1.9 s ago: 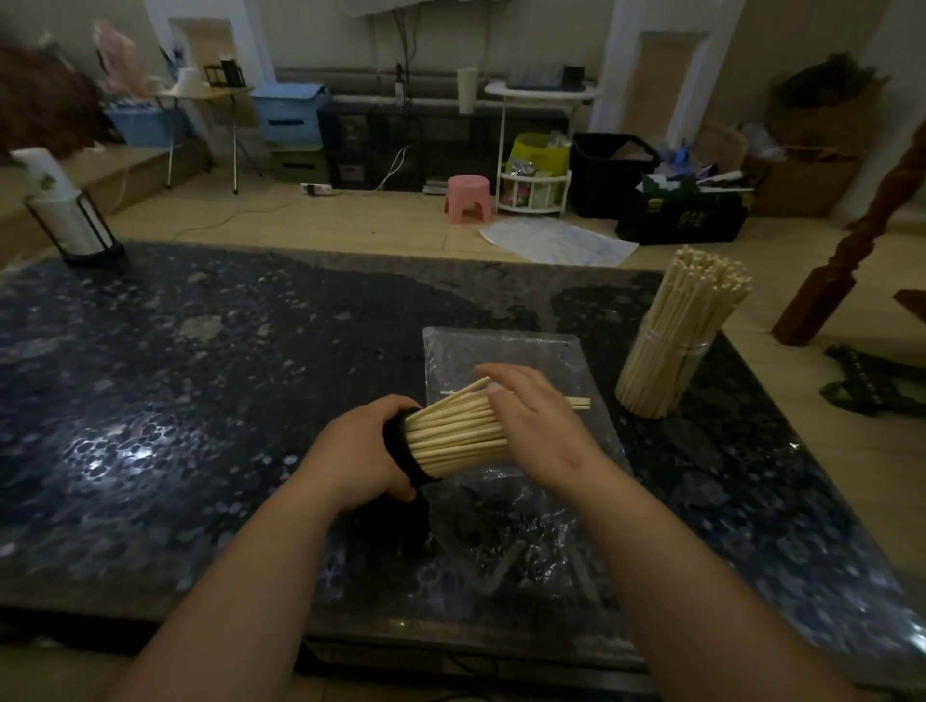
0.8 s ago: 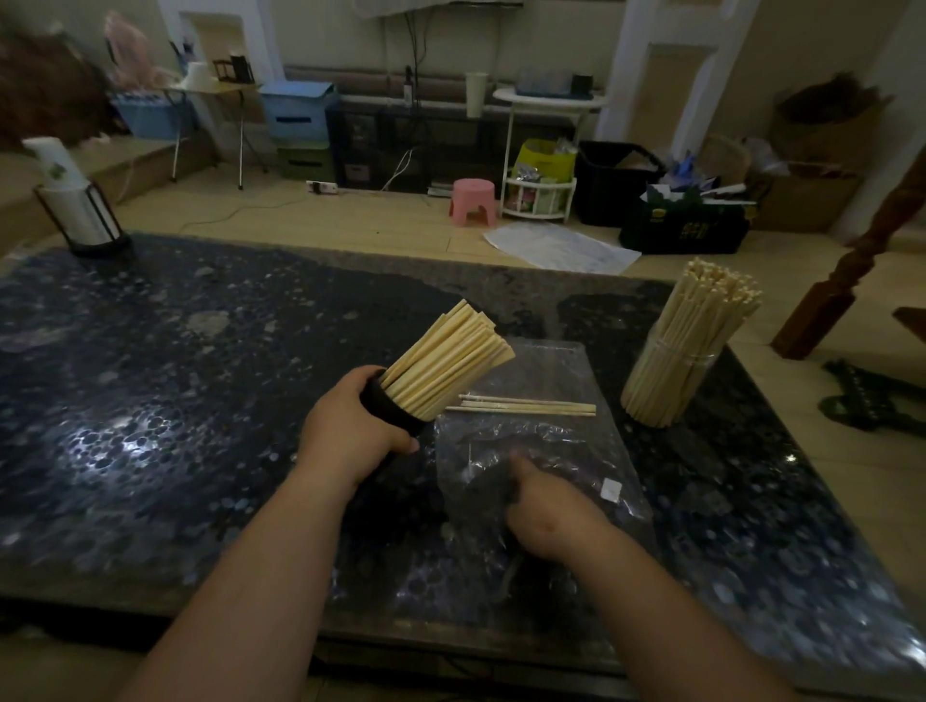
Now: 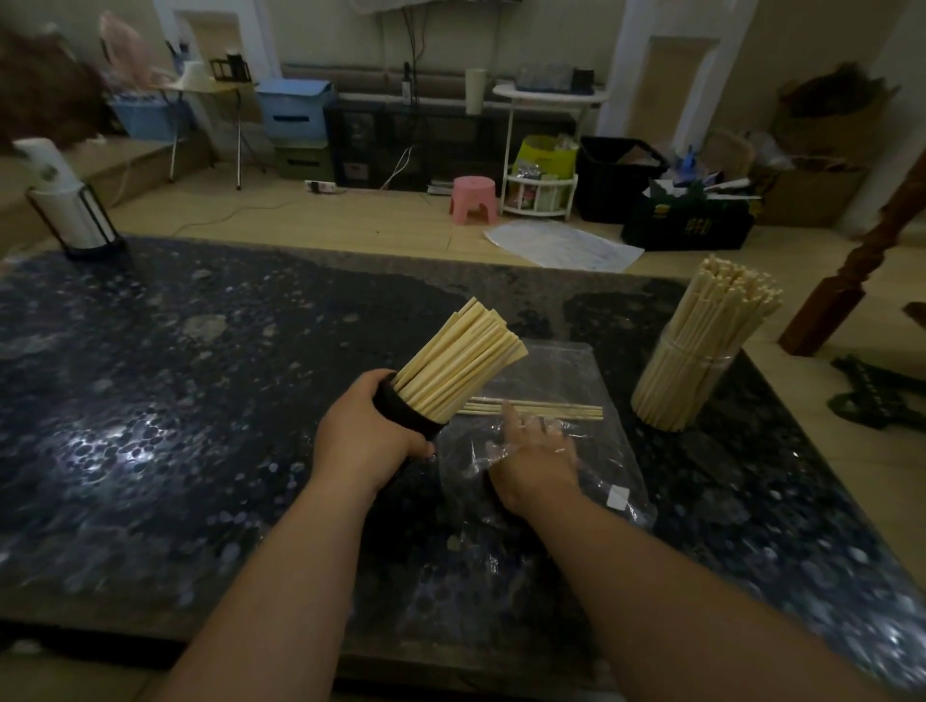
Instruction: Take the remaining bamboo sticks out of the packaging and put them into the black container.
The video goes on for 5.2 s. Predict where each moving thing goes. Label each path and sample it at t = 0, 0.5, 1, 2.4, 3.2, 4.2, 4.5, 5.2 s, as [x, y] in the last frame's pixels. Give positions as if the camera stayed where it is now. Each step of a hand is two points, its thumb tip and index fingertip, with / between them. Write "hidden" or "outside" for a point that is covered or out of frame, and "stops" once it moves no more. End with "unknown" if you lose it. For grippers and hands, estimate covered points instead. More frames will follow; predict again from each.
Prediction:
black container filled with bamboo sticks: [404, 411] [404, 411] [402, 411] [407, 434] [426, 451] stops
small bunch of bamboo sticks: [531, 410] [531, 411] [535, 455] [581, 453] [608, 367] [540, 406] [514, 411] hidden
clear plastic packaging bag: [538, 463] [535, 461] [538, 473] [536, 485] stops
left hand: [431, 449]/[400, 372] [431, 452]/[407, 375] [432, 451]/[404, 372] [432, 474]/[408, 407] [440, 498]/[435, 413] [446, 503]/[452, 407] stops
right hand: [491, 443]/[510, 395] [476, 442]/[496, 394] [501, 465]/[500, 455] [519, 440]/[550, 455] [579, 340]/[576, 338] [564, 371]/[535, 387] [581, 360]/[550, 364] [535, 377]/[534, 342]

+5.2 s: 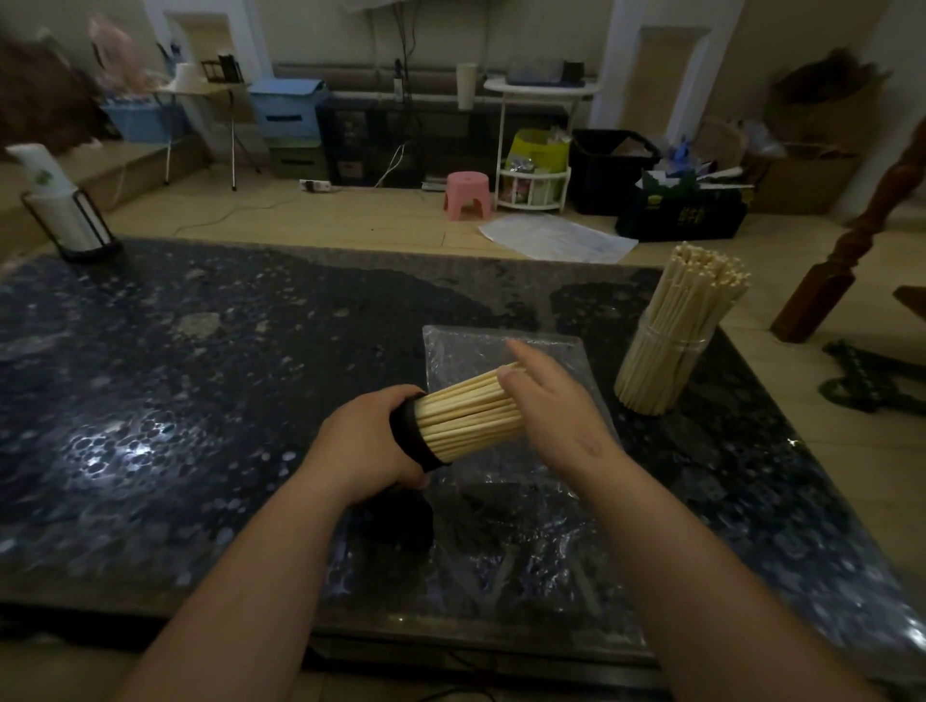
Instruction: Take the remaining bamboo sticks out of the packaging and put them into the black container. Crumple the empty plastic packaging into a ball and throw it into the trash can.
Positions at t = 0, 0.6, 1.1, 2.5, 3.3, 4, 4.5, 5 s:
black container filled with bamboo sticks: [408, 434] [380, 397] [387, 394] [381, 403] stops
clear plastic packaging bag: [514, 466] [514, 466] [514, 466] [521, 475] [534, 513] [513, 438] [515, 418] [528, 403]
left hand: [429, 484]/[434, 397] [426, 413]/[374, 363] [420, 406]/[374, 362] [430, 456]/[450, 431] [431, 481]/[450, 444] [430, 457]/[410, 474] [462, 469]/[438, 453] [504, 427]/[494, 407]
right hand: [507, 360]/[508, 328] [555, 388]/[556, 363] [568, 405]/[569, 384] [610, 468]/[587, 434] [581, 482]/[576, 488] [584, 461]/[619, 465] [591, 447]/[622, 446] [518, 459]/[516, 431]

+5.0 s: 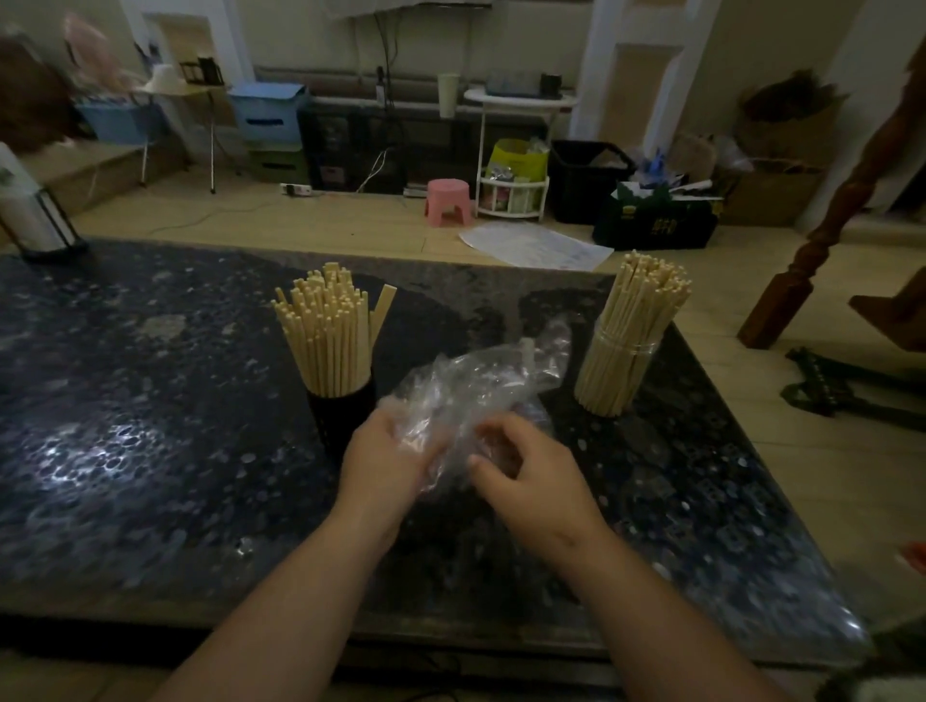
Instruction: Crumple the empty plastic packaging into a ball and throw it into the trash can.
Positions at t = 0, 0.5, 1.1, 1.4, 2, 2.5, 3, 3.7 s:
clear plastic packaging bag: [475, 402] [523, 399] [493, 389] [553, 384] [857, 410] outside outside outside
left hand: [454, 427]/[445, 407] [432, 427]/[452, 406] [456, 425]/[462, 408] [492, 409]/[486, 385] [692, 395]/[688, 367] outside outside outside
right hand: [464, 457]/[463, 430] [510, 430]/[509, 418] [484, 429]/[499, 405] [524, 413]/[536, 390] [810, 444]/[817, 450] outside outside outside

